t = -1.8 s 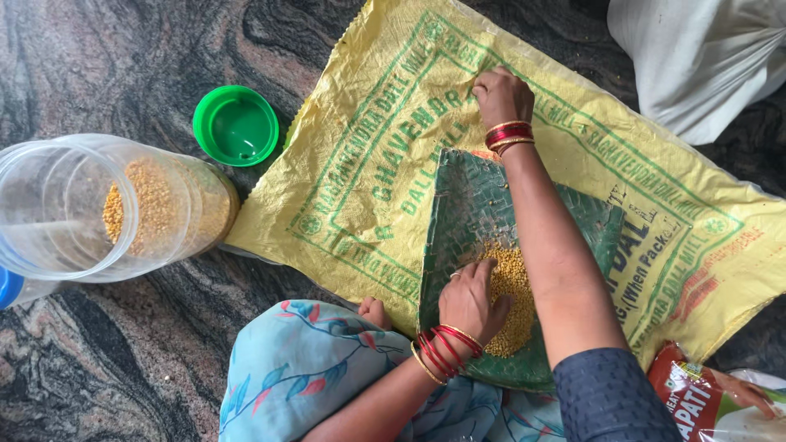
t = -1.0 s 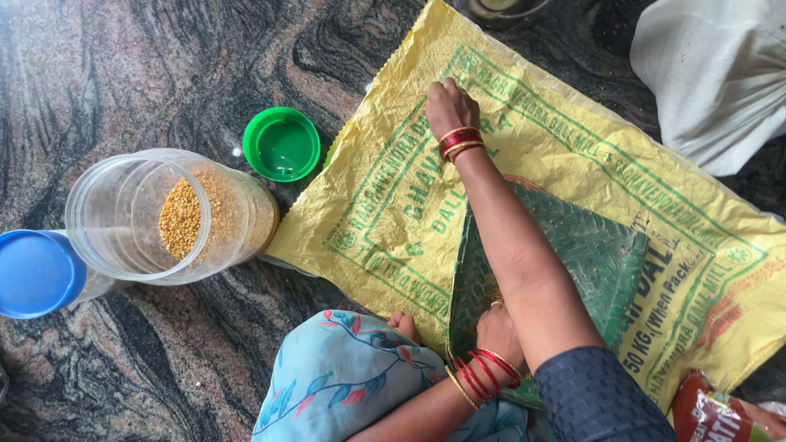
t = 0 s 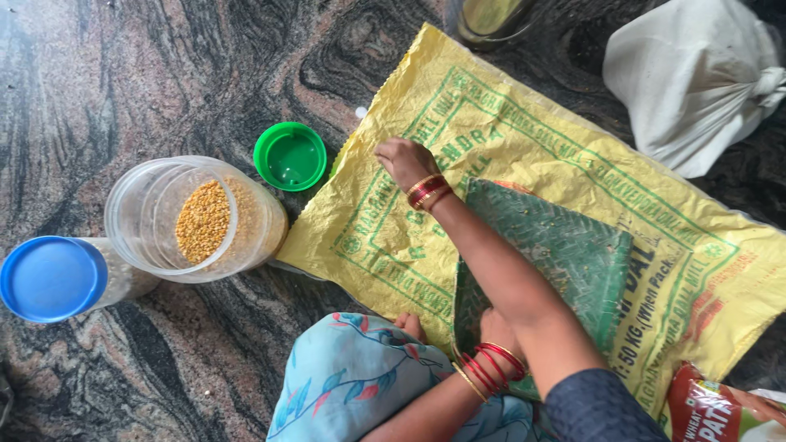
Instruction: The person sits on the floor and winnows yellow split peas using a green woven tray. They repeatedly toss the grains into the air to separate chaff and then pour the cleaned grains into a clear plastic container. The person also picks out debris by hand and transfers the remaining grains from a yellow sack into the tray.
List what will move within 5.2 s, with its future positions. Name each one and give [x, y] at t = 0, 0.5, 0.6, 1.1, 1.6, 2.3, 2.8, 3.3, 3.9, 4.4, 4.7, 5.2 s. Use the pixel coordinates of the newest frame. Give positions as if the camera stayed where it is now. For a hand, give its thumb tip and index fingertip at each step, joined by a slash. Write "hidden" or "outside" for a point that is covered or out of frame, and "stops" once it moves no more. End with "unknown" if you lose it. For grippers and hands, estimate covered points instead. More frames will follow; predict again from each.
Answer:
green woven winnowing tray: [540, 282] [540, 282] [540, 282] [540, 282] [539, 284] [593, 298] [597, 314] outside [638, 284] [583, 286] [672, 269] [577, 278]
pile of yellow split peas: hidden hidden hidden [551, 351] [553, 331] [601, 365] [658, 332] outside [660, 351] [609, 315] [671, 349] [594, 315]
left hand: [538, 319]/[528, 315] [541, 321]/[533, 315] [534, 321]/[525, 314] [550, 332]/[535, 299] [508, 300]/[475, 271] [547, 298]/[531, 282] [544, 331]/[518, 303] [675, 367]/[674, 323] [585, 310]/[584, 298] [539, 284]/[524, 271] [628, 300]/[614, 275] [535, 279]/[523, 265]
right hand: [379, 157]/[380, 156] [385, 154]/[385, 159] [412, 165]/[415, 165] [564, 303]/[560, 288] [606, 361]/[627, 356] [707, 411]/[681, 380] [697, 434]/[669, 402] outside [754, 411]/[734, 379] [661, 374]/[651, 360] [769, 399]/[757, 372] [664, 369]/[649, 349]

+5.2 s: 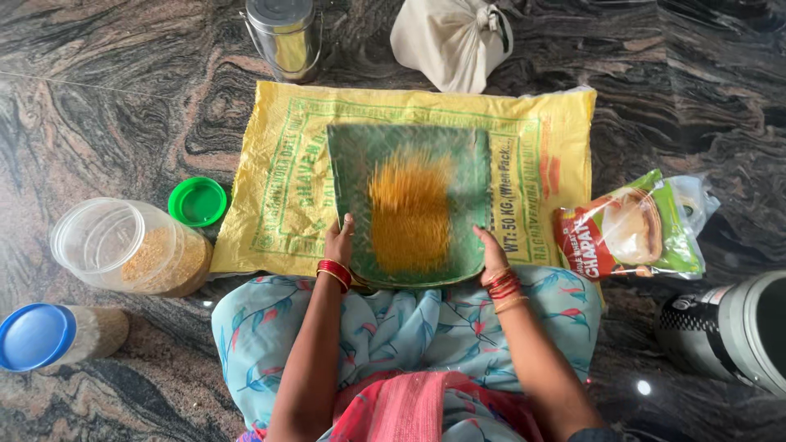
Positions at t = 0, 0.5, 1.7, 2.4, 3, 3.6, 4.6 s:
green woven winnowing tray: [410, 204] [445, 72] [415, 196] [404, 209] [410, 134] [454, 52] [411, 83]
pile of yellow split peas: [411, 212] [446, 93] [419, 218] [407, 220] [444, 108] [455, 77] [425, 87]
left hand: [349, 209]/[352, 210] [292, 114]/[283, 84] [352, 199]/[353, 206] [341, 205]/[342, 215] [328, 174]/[336, 156] [277, 69]/[286, 58] [320, 134]/[325, 160]
right hand: [475, 219]/[469, 216] [587, 108]/[565, 98] [491, 212]/[482, 207] [477, 214]/[464, 212] [505, 173]/[481, 167] [633, 90]/[573, 70] [525, 144]/[497, 135]

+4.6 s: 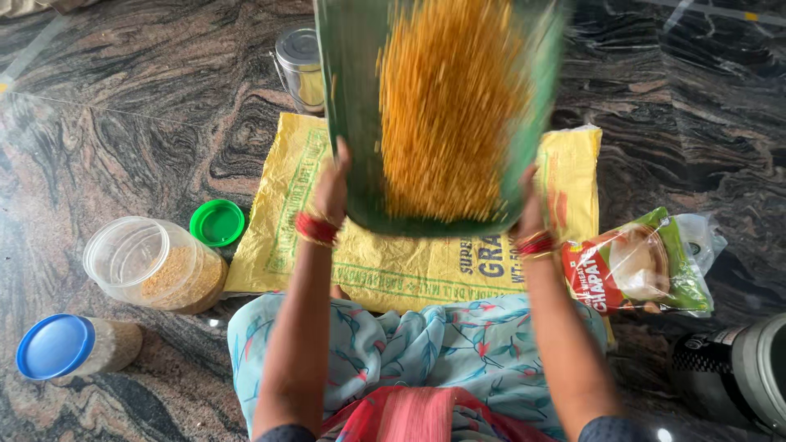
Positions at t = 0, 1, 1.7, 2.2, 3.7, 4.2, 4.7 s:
green woven winnowing tray: [437, 104] [427, 227] [438, 178] [448, 106] [433, 205] [428, 233] [425, 242]
pile of yellow split peas: [451, 108] [428, 232] [459, 146] [447, 148] [429, 235] [426, 260] [423, 265]
left hand: [351, 148]/[354, 172] [361, 226]/[365, 228] [361, 193]/[372, 184] [342, 119]/[368, 124] [360, 218]/[366, 222] [362, 233]/[365, 240] [375, 224]/[354, 225]
right hand: [544, 162]/[517, 154] [498, 241]/[483, 237] [521, 202]/[491, 212] [569, 144]/[526, 133] [508, 238]/[482, 235] [502, 254]/[483, 251] [479, 247]/[482, 243]

